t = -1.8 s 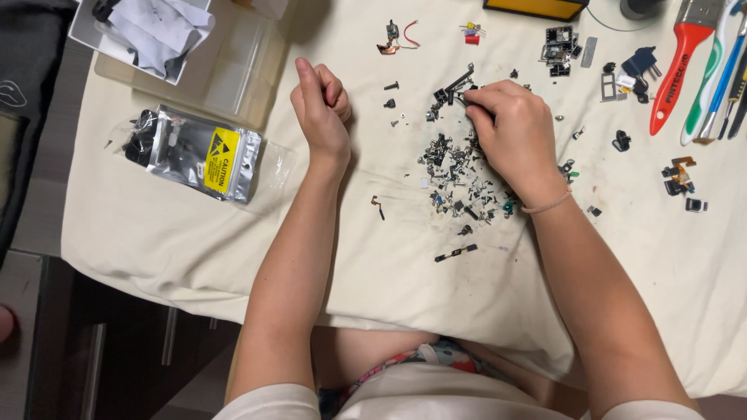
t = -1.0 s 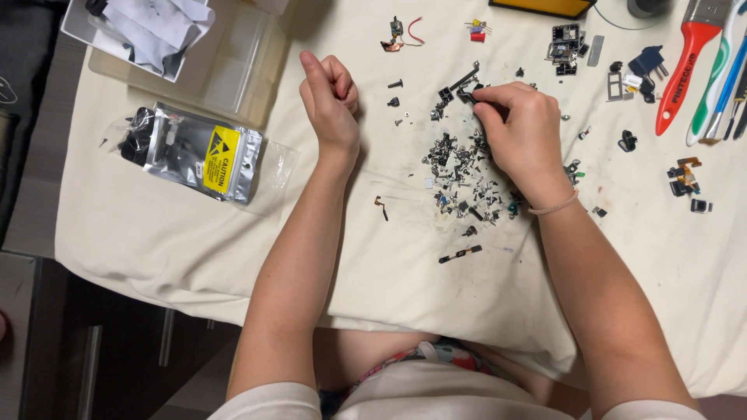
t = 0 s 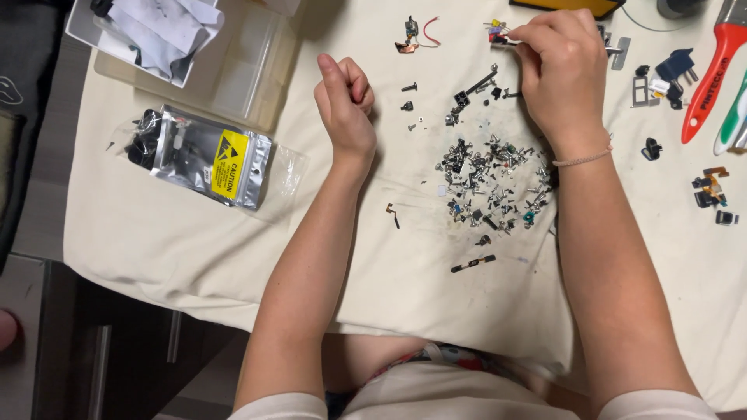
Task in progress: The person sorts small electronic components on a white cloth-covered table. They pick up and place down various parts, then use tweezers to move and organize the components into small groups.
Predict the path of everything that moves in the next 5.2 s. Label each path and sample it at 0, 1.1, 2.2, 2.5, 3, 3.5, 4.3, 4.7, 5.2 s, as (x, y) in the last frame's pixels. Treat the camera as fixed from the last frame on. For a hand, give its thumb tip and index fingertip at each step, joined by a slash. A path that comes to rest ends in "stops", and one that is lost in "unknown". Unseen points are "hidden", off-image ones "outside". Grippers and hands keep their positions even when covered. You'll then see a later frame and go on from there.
black curved tweezers: (549, 45) (394, 67) (455, 55) (402, 61) (466, 48) (518, 81) (458, 58) (393, 61) (509, 102)
small black cylindrical part: (496, 39) (352, 81) stops
small red part: (494, 39) (494, 39) (403, 61) (349, 83) (355, 83) stops
long black bar: (482, 82) (482, 82) (482, 82) (482, 82) (482, 82) (479, 86) (412, 80) (349, 91) (354, 89)
left hand: (323, 60)/(352, 101) (175, 108)/(251, 117) (490, 197)/(478, 200) (489, 194)/(474, 196) (483, 196)/(469, 196) (514, 219)/(495, 220) (516, 257)/(504, 254) (524, 248)/(503, 250) (519, 245)/(502, 246)
right hand: (520, 37)/(513, 32) (363, 73)/(355, 76) (433, 59)/(413, 54) (378, 72)/(358, 78) (454, 48)/(436, 40) (497, 80)/(486, 79) (431, 68)/(415, 70) (372, 72)/(351, 79) (487, 103)/(480, 81)

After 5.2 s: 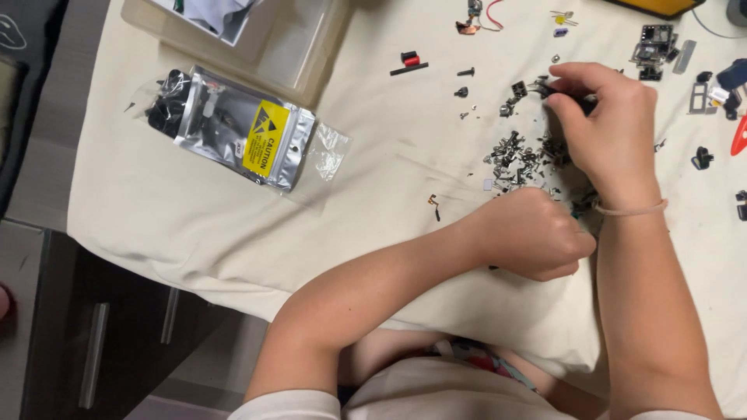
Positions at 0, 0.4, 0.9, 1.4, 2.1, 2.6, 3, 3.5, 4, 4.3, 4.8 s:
black curved tweezers: (578, 98) (573, 103) (698, 80) (740, 70) (653, 210) (595, 241) (628, 207) (450, 76) (562, 242) (566, 259) (563, 259)
short black bar: hidden hidden hidden (547, 227) (547, 227) (544, 226) (572, 191) (412, 78) stops
left hand: (568, 247)/(551, 247) (564, 235)/(541, 235) (524, 171)/(511, 184) (455, 87)/(417, 88) (555, 209)/(585, 149) (558, 147)/(513, 169) (558, 352)/(573, 349) (561, 361)/(604, 321) (543, 369)/(600, 337) (545, 360)/(596, 347) (545, 360)/(596, 348)
right hand: (554, 98)/(549, 73) (558, 101)/(551, 92) (676, 68)/(679, 64) (721, 60)/(725, 41) (627, 207)/(629, 188) (570, 238)/(567, 226) (603, 200)/(604, 192) (450, 75)/(437, 75) (542, 240)/(530, 238) (552, 265)/(542, 260) (556, 260)/(543, 263)

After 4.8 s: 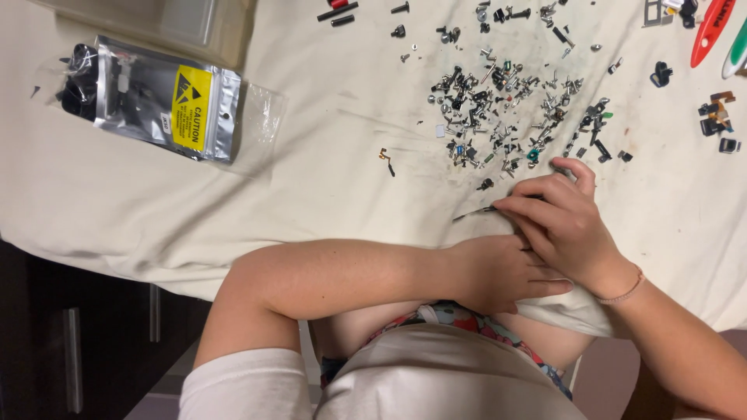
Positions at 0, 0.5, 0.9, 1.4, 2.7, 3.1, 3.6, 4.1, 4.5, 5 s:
black curved tweezers: (519, 199) outside outside outside (438, 173) (429, 182) outside (503, 120) (495, 147) (493, 146)
black and gold flex strip: (476, 211) outside outside outside stops
small bent copper flex cable: (388, 161) (388, 161) (388, 161) (388, 161) (388, 161) (390, 162) outside outside stops
left hand: (520, 306)/(568, 287) (508, 319)/(569, 290) (508, 317)/(566, 291) (510, 316)/(564, 287) (515, 315)/(569, 290) (516, 313)/(558, 287) (510, 312)/(565, 289) (507, 309)/(564, 284) (511, 311)/(558, 287) (518, 317)/(560, 289)
right hand: (513, 202)/(501, 207) outside outside outside (428, 182)/(419, 158) (421, 187)/(415, 174) outside (487, 120)/(474, 98) (476, 141)/(466, 123) (482, 137)/(471, 125)

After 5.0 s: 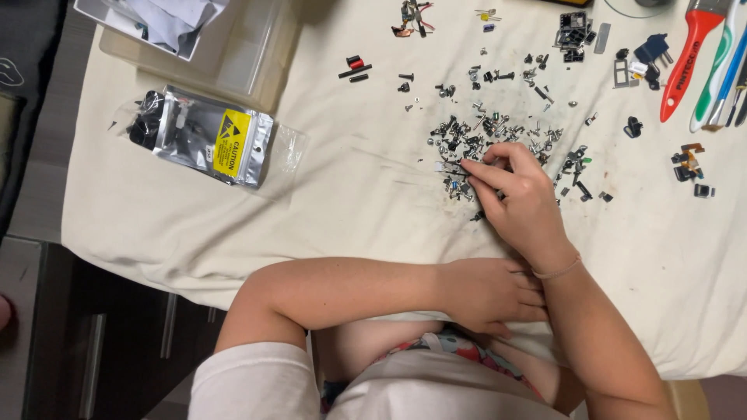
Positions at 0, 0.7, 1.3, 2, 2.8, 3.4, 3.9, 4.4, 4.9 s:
black curved tweezers: (484, 181) (483, 179) (544, 157) (690, 96) (640, 76) (651, 66) (631, 143) (613, 150) (614, 151)
tiny pale gray square: (440, 167) (441, 167) (501, 136) hidden hidden hidden hidden hidden hidden
left hand: (512, 343)/(551, 317) (515, 344)/(553, 320) (508, 335)/(557, 313) (512, 335)/(555, 313) (507, 337)/(553, 313) (506, 338)/(554, 315) (533, 313)/(567, 256) stops
right hand: (475, 174)/(465, 163) (478, 170)/(470, 167) (525, 149)/(521, 142) (690, 95)/(688, 71) (641, 77)/(646, 56) (652, 84)/(670, 47) (642, 157)/(635, 142) (617, 152)/(609, 135) (616, 155)/(611, 136)

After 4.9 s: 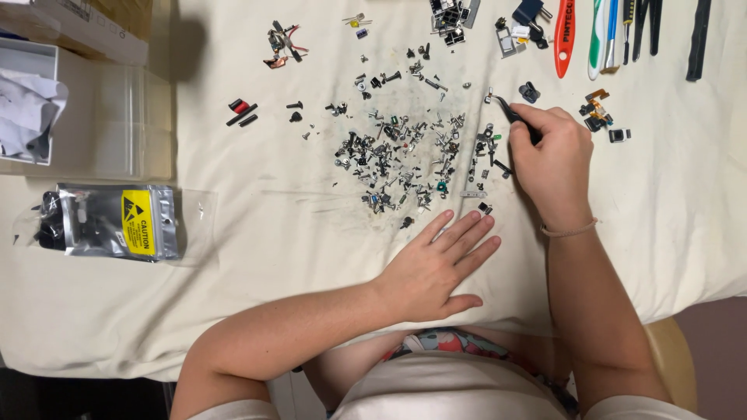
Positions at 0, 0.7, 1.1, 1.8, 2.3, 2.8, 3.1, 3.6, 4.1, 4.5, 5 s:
black curved tweezers: (521, 121) (649, 153) (622, 144) (527, 167) (524, 164) (543, 149) (527, 109) (545, 103) (501, 41) (499, 99) (474, 96)
tiny silver bracket: (489, 97) (634, 121) hidden hidden hidden hidden hidden hidden hidden hidden hidden
tiny metal clip: hidden hidden hidden (487, 153) (483, 153) (501, 126) (496, 84) (515, 70) (470, 17) hidden hidden
left hand: (484, 302)/(499, 238) (457, 259)/(493, 236) (462, 248)/(480, 240) (464, 238)/(473, 231) (476, 301)/(500, 255) (481, 333)/(503, 242) (455, 259)/(500, 241) (478, 318)/(508, 261) (478, 323)/(505, 252) stops
right hand: (524, 125)/(514, 107) (648, 163)/(645, 144) (613, 147)/(620, 121) (523, 167)/(513, 157) (523, 163)/(512, 157) (532, 143)/(530, 134) (527, 113)/(522, 99) (542, 103)/(538, 90) (495, 39)/(490, 23) (492, 101)/(489, 79) (471, 98)/(461, 84)

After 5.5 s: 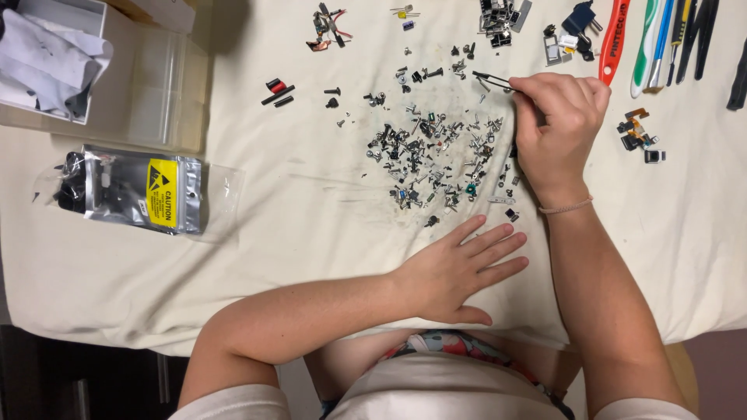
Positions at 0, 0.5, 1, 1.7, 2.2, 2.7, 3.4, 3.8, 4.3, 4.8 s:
black curved tweezers: (514, 87) (519, 96) (539, 84) (610, 64) (577, 75) (507, 118) (459, 93) (462, 90) (489, 81) (504, 71)
thin dark metal piece: (481, 76) (478, 85) (505, 70) (581, 39) hidden hidden hidden hidden hidden hidden
small black square component: (417, 77) (417, 77) (417, 77) (417, 77) (417, 77) (417, 77) (417, 77) (419, 76) (448, 56) (467, 44)
right hand: (521, 88)/(513, 85) (542, 95)/(515, 96) (561, 89)/(540, 85) (613, 70)/(602, 55) (575, 78)/(577, 56) (496, 118)/(486, 103) (455, 93)/(447, 78) (458, 89)/(450, 78) (482, 79)/(476, 66) (500, 71)/(495, 56)

